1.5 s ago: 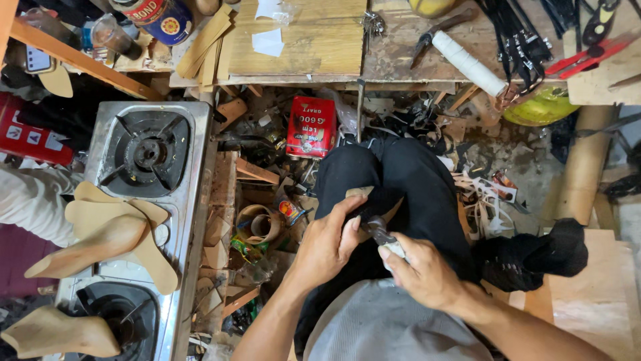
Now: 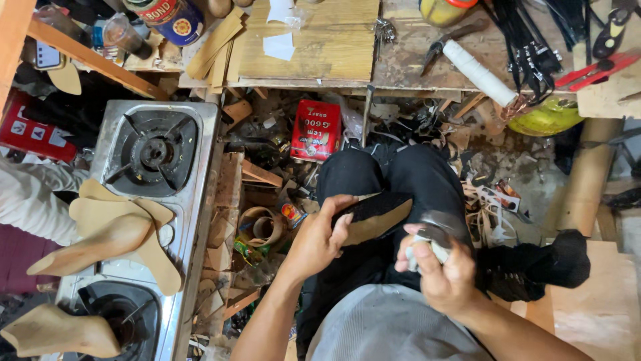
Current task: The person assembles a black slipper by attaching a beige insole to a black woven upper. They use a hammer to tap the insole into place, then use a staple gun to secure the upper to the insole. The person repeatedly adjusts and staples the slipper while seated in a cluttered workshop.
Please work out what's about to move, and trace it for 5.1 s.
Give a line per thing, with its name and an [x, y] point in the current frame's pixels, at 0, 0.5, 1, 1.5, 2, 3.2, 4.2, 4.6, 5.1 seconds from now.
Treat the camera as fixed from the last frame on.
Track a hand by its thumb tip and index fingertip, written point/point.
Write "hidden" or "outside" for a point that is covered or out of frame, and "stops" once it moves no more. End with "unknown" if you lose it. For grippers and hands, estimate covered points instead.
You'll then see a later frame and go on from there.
black woven slipper with beige insole on a wooden last: [371, 220] [369, 217] [378, 214] [361, 216] [360, 212] [394, 211] [394, 224] stops
lasting pliers with white-wrapped handles: [429, 241] [381, 240] [408, 272] [393, 226] [405, 55] [405, 74] stops
hammer with white-wrapped handle: [471, 68] [471, 68] [471, 68] [471, 68] [471, 68] [483, 52] [519, 237] [561, 180] [559, 184]
left hand: [349, 218]/[352, 201] [340, 213]/[343, 194] [371, 231]/[370, 209] [336, 206]/[343, 192] [336, 206]/[343, 195] [415, 157]/[410, 156] [412, 167]/[414, 168] [389, 142]/[414, 163] [391, 143]/[413, 164]
right hand: [403, 244]/[394, 231] [375, 246]/[377, 251] [404, 275]/[398, 277] [389, 231]/[388, 223] [400, 56]/[401, 61] [478, 56]/[490, 48] [464, 229]/[460, 222] [517, 204]/[510, 190] [476, 199]/[483, 170]

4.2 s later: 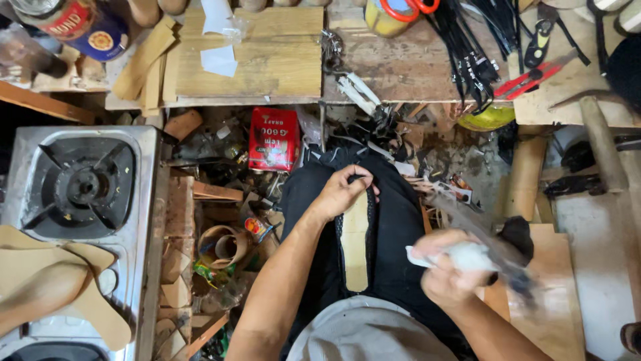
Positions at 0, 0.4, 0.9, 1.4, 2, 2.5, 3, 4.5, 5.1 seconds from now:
black woven slipper with beige insole on a wooden last: [357, 237] [356, 232] [357, 232] [357, 234] [357, 239] [366, 265] [345, 257] [341, 215] [364, 255]
hammer with white-wrapped handle: [471, 256] [503, 207] [501, 213] [416, 189] [413, 210] [460, 221] [438, 149] [413, 93] [413, 93]
left hand: [370, 178]/[372, 179] [345, 155]/[372, 175] [347, 157]/[370, 175] [345, 152]/[370, 170] [357, 179]/[368, 184] [374, 243]/[378, 228] [342, 225]/[347, 212] [277, 159]/[321, 145] [337, 241]/[343, 199]
right hand: [421, 246]/[417, 238] [467, 225]/[460, 209] [430, 221]/[435, 191] [396, 200]/[403, 175] [412, 228]/[420, 202] [442, 245]/[438, 202] [431, 174]/[438, 138] [364, 271]/[373, 234] [356, 268]/[361, 204]

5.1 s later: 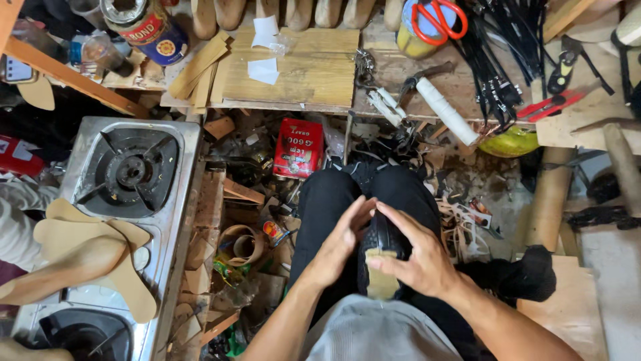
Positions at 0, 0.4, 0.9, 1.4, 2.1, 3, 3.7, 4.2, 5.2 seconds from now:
black woven slipper with beige insole on a wooden last: [382, 256] [379, 266] [388, 263] [392, 259] [403, 261] [393, 264] [388, 262] [378, 256] [376, 250]
lasting pliers with white-wrapped handles: [384, 102] [384, 102] [384, 102] [384, 102] [384, 102] [384, 102] [384, 102] [384, 102] [415, 197]
left hand: [357, 240]/[365, 203] [385, 289]/[364, 213] [400, 285]/[387, 216] [402, 267]/[392, 205] [413, 273]/[409, 214] [403, 279]/[394, 216] [389, 258]/[388, 208] [379, 236]/[372, 196] [381, 230]/[369, 194]
right hand: [374, 267]/[383, 206] [390, 283]/[384, 229] [414, 265]/[411, 250] [413, 240]/[414, 232] [424, 241]/[426, 234] [405, 277]/[401, 236] [403, 255]/[396, 222] [400, 128]/[402, 112] [425, 212]/[414, 196]

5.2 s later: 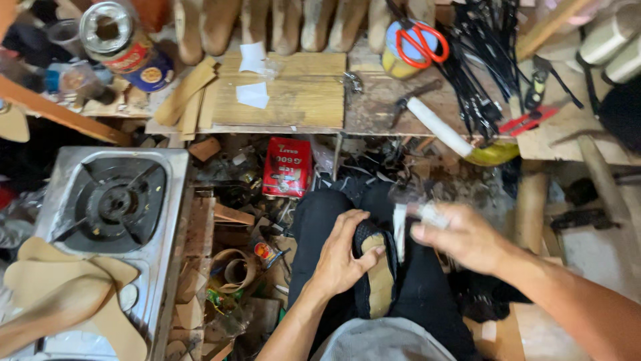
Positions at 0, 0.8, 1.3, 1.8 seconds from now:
black woven slipper with beige insole on a wooden last: [376, 271] [392, 282] [383, 279] [386, 281]
lasting pliers with white-wrapped handles: [411, 216] [430, 268] [401, 262] [411, 279]
left hand: [380, 250]/[366, 214] [399, 263]/[386, 222] [386, 253]/[374, 217] [389, 262]/[378, 217]
right hand: [421, 230]/[409, 214] [422, 279]/[420, 281] [399, 269]/[396, 250] [413, 287]/[404, 274]

